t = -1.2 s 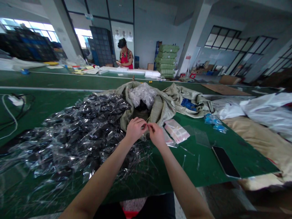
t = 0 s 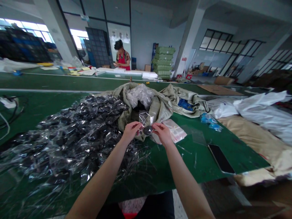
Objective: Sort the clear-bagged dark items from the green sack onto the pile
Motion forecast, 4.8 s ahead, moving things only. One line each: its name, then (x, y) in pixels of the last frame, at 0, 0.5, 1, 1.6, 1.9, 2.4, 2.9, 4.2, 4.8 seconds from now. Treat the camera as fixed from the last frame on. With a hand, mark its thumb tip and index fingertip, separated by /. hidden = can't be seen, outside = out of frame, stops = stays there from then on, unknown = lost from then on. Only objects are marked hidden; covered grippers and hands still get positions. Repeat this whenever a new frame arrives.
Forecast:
clear plastic bag with dark round item: (147, 128) (148, 131) (148, 132) (148, 133) (148, 134) (148, 133) (145, 133) (139, 132) (139, 134)
left hand: (142, 124)/(142, 127) (142, 129)/(142, 125) (141, 129)/(140, 129) (140, 130)/(140, 131) (140, 130)/(141, 131) (144, 131)/(138, 132) (141, 134)/(138, 137) (134, 134)/(131, 137) (133, 137)/(130, 140)
right hand: (154, 125)/(153, 125) (154, 127)/(153, 126) (155, 127)/(154, 126) (155, 130)/(154, 129) (154, 130)/(154, 130) (154, 131)/(154, 131) (150, 129)/(150, 131) (144, 133)/(145, 134) (148, 132)/(145, 133)

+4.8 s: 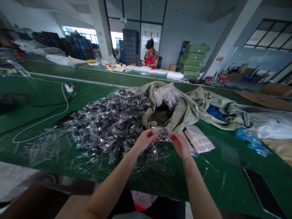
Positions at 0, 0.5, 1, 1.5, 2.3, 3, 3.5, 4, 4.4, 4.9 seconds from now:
clear plastic bag with dark round item: (162, 133) (158, 135) (158, 138) (153, 145) (155, 148) stops
left hand: (159, 135)/(154, 137) (158, 137)/(158, 136) (161, 143)/(161, 139) (133, 125)/(132, 123) (124, 120)/(122, 121) unknown
right hand: (174, 134)/(170, 135) (166, 138)/(167, 136) (166, 139)/(166, 133) (164, 145)/(166, 140) (169, 116)/(172, 112) unknown

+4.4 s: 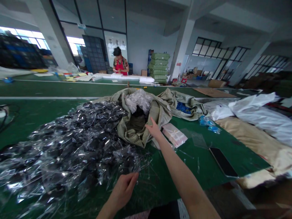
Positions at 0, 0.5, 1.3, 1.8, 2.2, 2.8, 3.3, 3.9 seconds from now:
left hand: (137, 173)/(132, 187) (139, 164)/(139, 152) outside/(162, 211) (151, 207)/(153, 169) (131, 145)/(142, 139) (136, 139)/(143, 137) (141, 141)/(144, 138) (140, 161)/(143, 144)
right hand: (145, 125)/(147, 120) (145, 135)/(146, 130) (149, 129)/(149, 125) (155, 135)/(153, 134) (149, 142)/(147, 144) (142, 156)/(140, 155) (139, 158)/(138, 159) (166, 137)/(163, 136)

